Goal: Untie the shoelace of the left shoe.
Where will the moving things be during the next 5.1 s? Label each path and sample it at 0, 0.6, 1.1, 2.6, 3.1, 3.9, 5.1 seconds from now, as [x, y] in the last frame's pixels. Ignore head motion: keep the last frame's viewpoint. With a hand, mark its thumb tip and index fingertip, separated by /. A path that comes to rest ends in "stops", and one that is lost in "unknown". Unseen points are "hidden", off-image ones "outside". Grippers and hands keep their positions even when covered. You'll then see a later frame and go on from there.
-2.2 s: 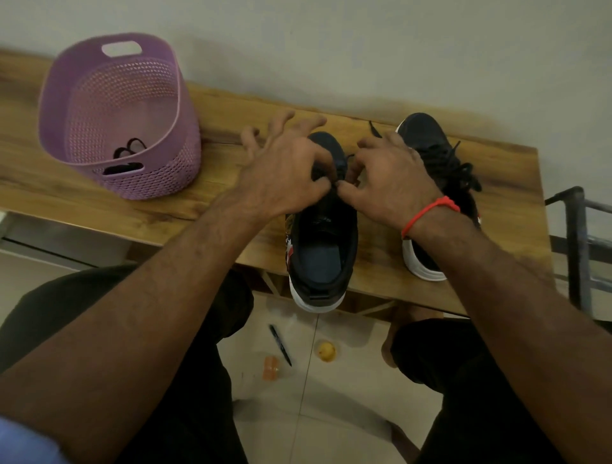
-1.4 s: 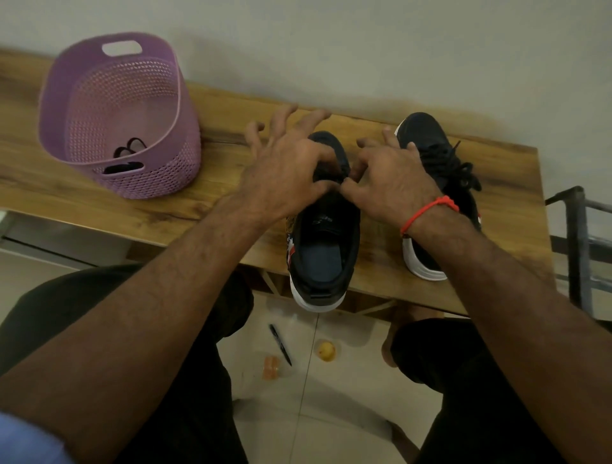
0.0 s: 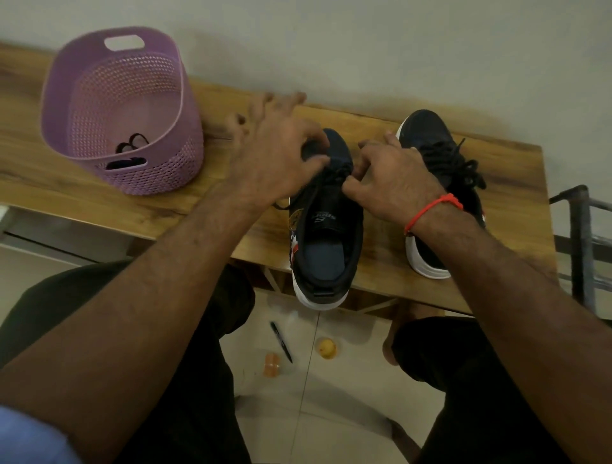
black shoelace: [333, 172] [327, 177] [329, 176] [319, 175] [319, 175] [344, 175] [345, 176]
left hand: [326, 161]/[324, 140] [325, 177]/[303, 179] [320, 178]/[314, 177] [317, 177]/[305, 185] [315, 180]/[304, 186] [335, 184]/[348, 167] [340, 184]/[340, 174]
right hand: [347, 182]/[358, 184] [344, 185]/[330, 169] [362, 154]/[373, 157] [328, 178]/[336, 175] [327, 177]/[337, 178] [349, 180]/[367, 188] [345, 182]/[360, 188]

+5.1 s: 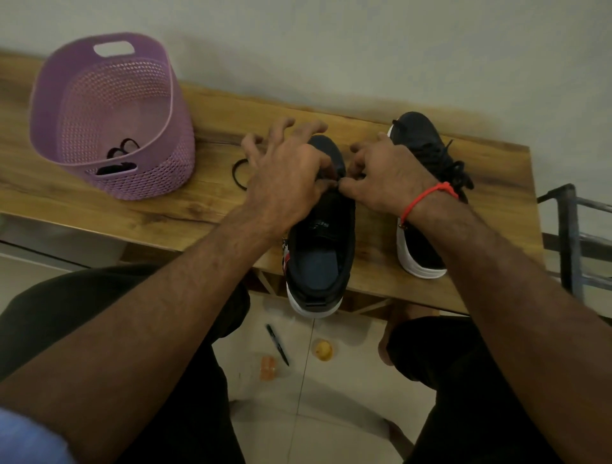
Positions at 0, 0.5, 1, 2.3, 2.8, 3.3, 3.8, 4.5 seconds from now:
black shoelace: [335, 178] [271, 164] [331, 179] [309, 159] [316, 176] [314, 174] [320, 175] [342, 166]
left hand: [330, 186]/[330, 176] [239, 120]/[235, 122] [332, 190]/[333, 179] [331, 180]/[319, 148] [305, 187]/[306, 184] [304, 180]/[295, 183] stops
right hand: [335, 184]/[350, 190] [339, 184]/[350, 191] [337, 182]/[347, 191] [334, 184]/[345, 180] [336, 186]/[319, 169] [332, 169]/[343, 169] [340, 155]/[352, 160] [350, 150]/[360, 144]

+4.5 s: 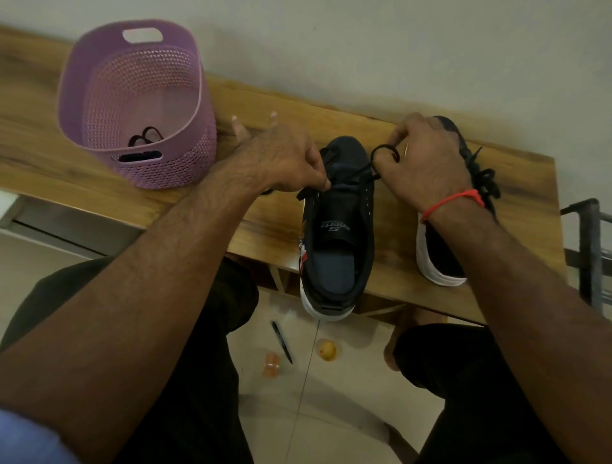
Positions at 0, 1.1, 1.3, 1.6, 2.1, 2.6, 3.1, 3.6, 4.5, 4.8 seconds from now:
black shoelace: [368, 167] [372, 159] [342, 179] [354, 166] [386, 164] [390, 189] [387, 179] [350, 177] [355, 165] [307, 151]
left hand: [327, 183]/[322, 182] [329, 190]/[326, 184] [329, 188]/[326, 183] [330, 187]/[326, 181] [330, 191]/[325, 182] [328, 188]/[323, 179] [320, 185]/[310, 181] [355, 194]/[360, 178] [354, 186]/[355, 176] [300, 138]/[294, 120]
right hand: [378, 152]/[387, 145] [365, 161]/[376, 153] [350, 177]/[355, 175] [349, 175]/[357, 157] [405, 120]/[403, 126] [386, 142]/[391, 145] [393, 166]/[393, 154] [358, 185]/[377, 190] [358, 181]/[375, 192] [362, 184]/[377, 195]

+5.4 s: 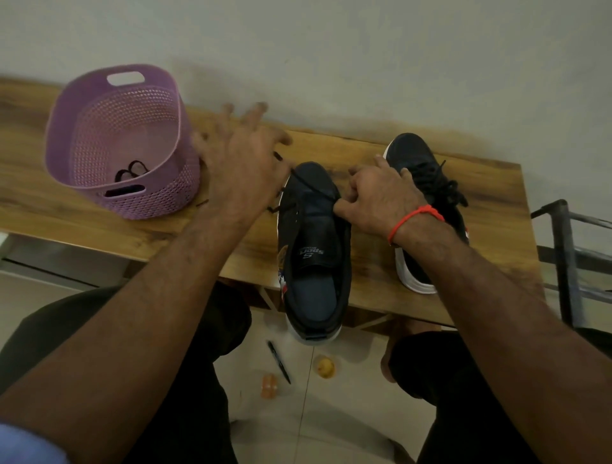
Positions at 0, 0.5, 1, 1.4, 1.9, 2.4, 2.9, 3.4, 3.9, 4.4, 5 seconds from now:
black shoelace: [290, 172] [295, 155] [290, 167] [285, 170] [290, 176] [282, 173] [293, 182] [295, 180] [294, 177] [300, 179] [306, 180]
left hand: [291, 163]/[284, 148] [287, 158]/[286, 139] [279, 148]/[277, 139] [281, 142]/[277, 139] [304, 203]/[300, 174] [296, 196]/[283, 203] [298, 199]/[291, 202] [294, 204]/[289, 204] stops
right hand: [338, 205]/[354, 211] [339, 204]/[356, 211] [340, 204]/[357, 211] [341, 205]/[357, 212] [345, 203]/[355, 195] [305, 208]/[296, 184] [302, 211]/[303, 195] [310, 204]/[314, 179] [310, 199]/[312, 166] [308, 207]/[313, 182] [316, 184]/[324, 186]

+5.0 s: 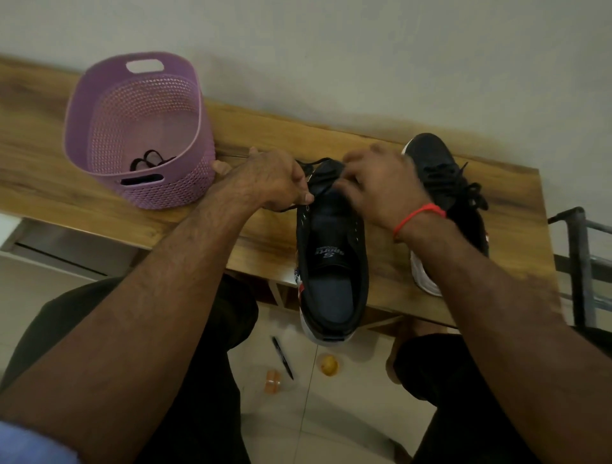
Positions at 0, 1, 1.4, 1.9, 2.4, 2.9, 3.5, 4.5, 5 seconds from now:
black shoelace: [325, 177] [408, 139] [375, 142] [331, 74] [476, 79] [361, 157] [340, 176] [348, 107] [303, 128]
left hand: [313, 199]/[303, 201] [328, 194]/[331, 137] [366, 142]/[375, 133] [204, 73]/[231, 80] [353, 140]/[361, 167] [342, 104]/[360, 176] [368, 137]/[384, 172] [319, 76]/[341, 99] [247, 41]/[292, 34]
right hand: [336, 181]/[343, 183] [414, 79]/[403, 84] [375, 100]/[367, 117] [453, 49]/[454, 90] outside [366, 129]/[357, 137] [344, 205]/[333, 155] [374, 146]/[372, 171] [308, 193]/[309, 183]

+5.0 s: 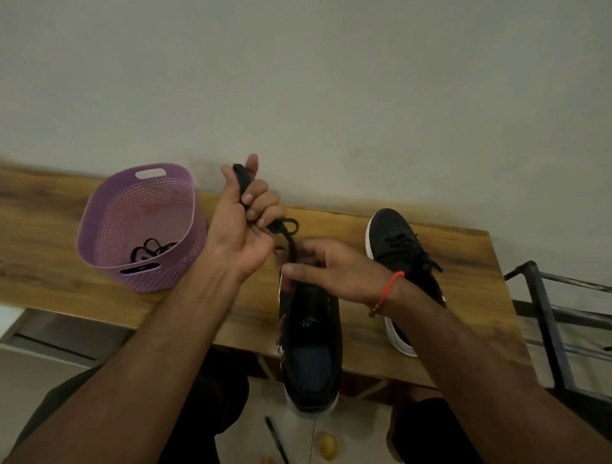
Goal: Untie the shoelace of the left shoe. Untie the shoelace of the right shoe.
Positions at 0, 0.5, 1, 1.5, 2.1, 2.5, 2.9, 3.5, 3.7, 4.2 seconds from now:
black shoelace: [273, 222] [307, 213] [315, 229] [257, 220] [289, 231] [308, 218] [325, 236] [265, 226] [243, 222] [242, 241]
left hand: [228, 166]/[260, 161] [277, 194]/[279, 220] [313, 199]/[335, 231] [213, 188]/[238, 195] [260, 193]/[280, 211] [281, 196]/[274, 184] [338, 250]/[336, 214] [253, 222]/[266, 219] [230, 222]/[236, 220] [307, 248]/[291, 234]
right hand: [279, 273]/[282, 262] [346, 180]/[336, 206] [330, 199]/[330, 215] [314, 258]/[311, 273] [290, 245]/[290, 236] [331, 222]/[329, 240] [335, 231]/[330, 236] [329, 230]/[326, 209] [325, 233]/[321, 220] [341, 229]/[332, 218]

